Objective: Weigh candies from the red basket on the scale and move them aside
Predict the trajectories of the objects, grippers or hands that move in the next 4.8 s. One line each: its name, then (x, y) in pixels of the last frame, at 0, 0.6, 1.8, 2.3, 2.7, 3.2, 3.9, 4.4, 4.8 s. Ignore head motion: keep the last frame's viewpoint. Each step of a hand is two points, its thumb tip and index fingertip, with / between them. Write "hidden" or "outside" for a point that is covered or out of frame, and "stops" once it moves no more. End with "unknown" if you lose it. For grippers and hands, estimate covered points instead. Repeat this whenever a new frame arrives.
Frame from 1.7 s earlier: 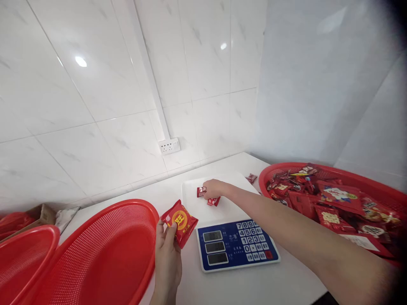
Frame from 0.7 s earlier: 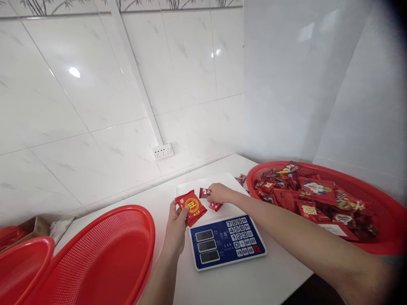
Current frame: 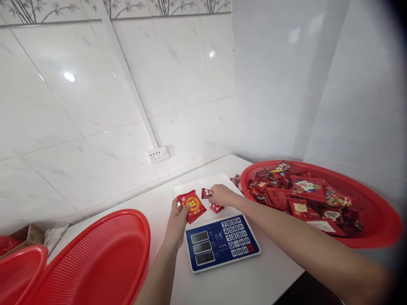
small orange-red candy: hidden (222, 200) (192, 250) (235, 253) hidden hidden hidden (205, 258) (196, 251)
maroon candy packet with white lettering: (207, 193) (246, 191) (269, 247) (254, 232) (229, 227) (216, 199) (213, 205) stops
red polka-dot candy packet: (217, 208) (258, 212) (296, 283) (267, 265) (240, 260) (226, 220) (222, 197) stops
red candy packet with white label: hidden (249, 213) (279, 275) (255, 258) (234, 250) (212, 242) (207, 252) (214, 255) (210, 212)
left hand: (191, 201)/(184, 196) (227, 205)/(223, 198) (194, 243)/(197, 244) (236, 240)/(239, 246) (229, 237)/(230, 231) (209, 236)/(209, 235) (206, 245)/(209, 245) (219, 256)/(210, 253) (196, 243)/(196, 238)
right hand: (211, 201)/(212, 200) (240, 198)/(241, 201) (264, 253)/(259, 250) (247, 235)/(241, 237) (229, 231)/(223, 234) (215, 201)/(213, 200) (224, 200)/(219, 191) (216, 258)/(218, 263) (215, 207)/(215, 212)

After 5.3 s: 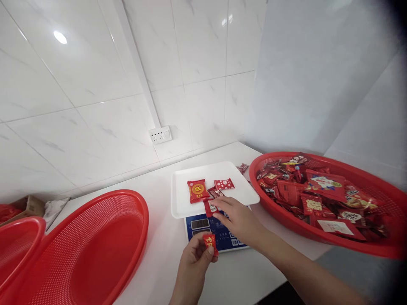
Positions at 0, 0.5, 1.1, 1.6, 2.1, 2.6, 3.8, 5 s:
small orange-red candy: (210, 243) (214, 245) (218, 186) (208, 182) stops
red candy packet with white label: (212, 208) (212, 201) (212, 201) (212, 201) (212, 201) (212, 201) (209, 196) (243, 277)
left hand: (215, 244)/(213, 235) (218, 247)/(214, 243) (191, 238)/(189, 235) (173, 243)/(176, 243) (184, 242)/(186, 243) (191, 229)/(191, 229) (207, 204)/(213, 209) (229, 254)/(227, 249)
right hand: (217, 213)/(208, 205) (212, 224)/(208, 221) (224, 187)/(220, 178) (264, 221)/(258, 216) (267, 232)/(260, 227) (268, 237)/(262, 234) (261, 254)/(252, 252) (249, 267)/(255, 278)

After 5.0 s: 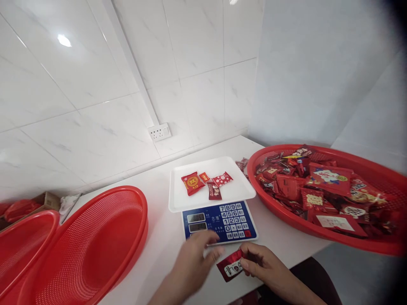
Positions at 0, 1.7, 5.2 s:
red candy packet with white label: (232, 267) (228, 263) (192, 178)
left hand: (219, 246)/(219, 241) (176, 193)/(173, 179) unknown
right hand: (237, 259)/(245, 269) (236, 262)/(237, 265) (279, 179)/(271, 170)

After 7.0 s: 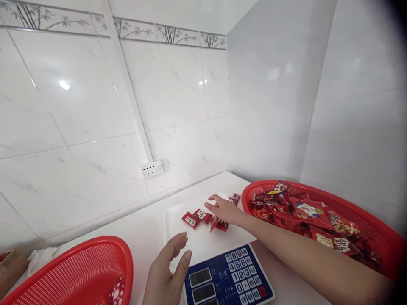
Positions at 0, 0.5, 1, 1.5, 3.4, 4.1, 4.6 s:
black and red candy packet: (221, 225) (195, 237) stops
bunch of red candy packets: hidden hidden hidden hidden hidden (283, 201) (232, 211)
left hand: (187, 247)/(184, 235) (188, 247)/(186, 236) (171, 244)/(167, 232) (178, 244)/(175, 234) (189, 249)/(184, 238) stops
right hand: (206, 203)/(209, 202) (202, 203)/(201, 209) (250, 208)/(244, 201) (281, 226)/(272, 211) (279, 204)/(277, 201) (282, 197)/(292, 201) (228, 208)/(232, 210)

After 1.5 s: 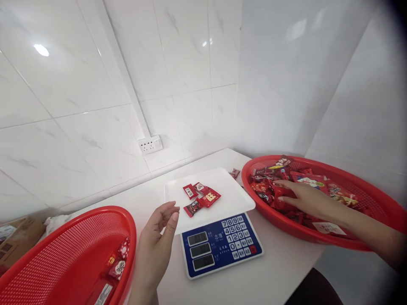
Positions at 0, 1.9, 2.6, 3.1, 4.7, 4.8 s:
bunch of red candy packets: hidden hidden (286, 173) (232, 183) hidden hidden
left hand: (177, 213)/(174, 203) (188, 216)/(183, 207) stops
right hand: (280, 196)/(272, 183) (282, 176)/(279, 173) (286, 169)/(296, 173) (228, 180)/(233, 182) (279, 177)/(290, 173) (279, 175)/(289, 171)

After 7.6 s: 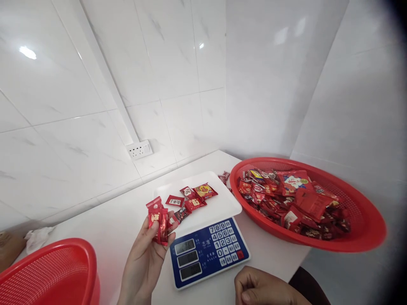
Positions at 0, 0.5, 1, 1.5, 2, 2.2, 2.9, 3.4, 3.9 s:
red candy packet with gold characters: (195, 202) (195, 202) (195, 202) (195, 202) (192, 198) (199, 194) (215, 190) (192, 227) (226, 233)
bunch of red candy packets: (158, 220) (153, 227) (145, 226) (139, 233) (128, 240) (135, 237) (137, 236) (164, 231) hidden
left hand: (160, 223)/(159, 212) (149, 224)/(158, 216) (133, 218)/(155, 213) (138, 227)/(143, 226) (126, 233)/(137, 227) (134, 230)/(142, 224) (134, 230)/(143, 223) (172, 230)/(173, 224) (230, 248)/(218, 219)
right hand: (245, 299)/outside (242, 295)/outside (239, 295)/(238, 304) (208, 232)/(202, 227) (192, 202)/(191, 204) (199, 193)/(199, 198) (212, 190)/(218, 202) (190, 228)/(188, 231) (235, 225)/(217, 220)

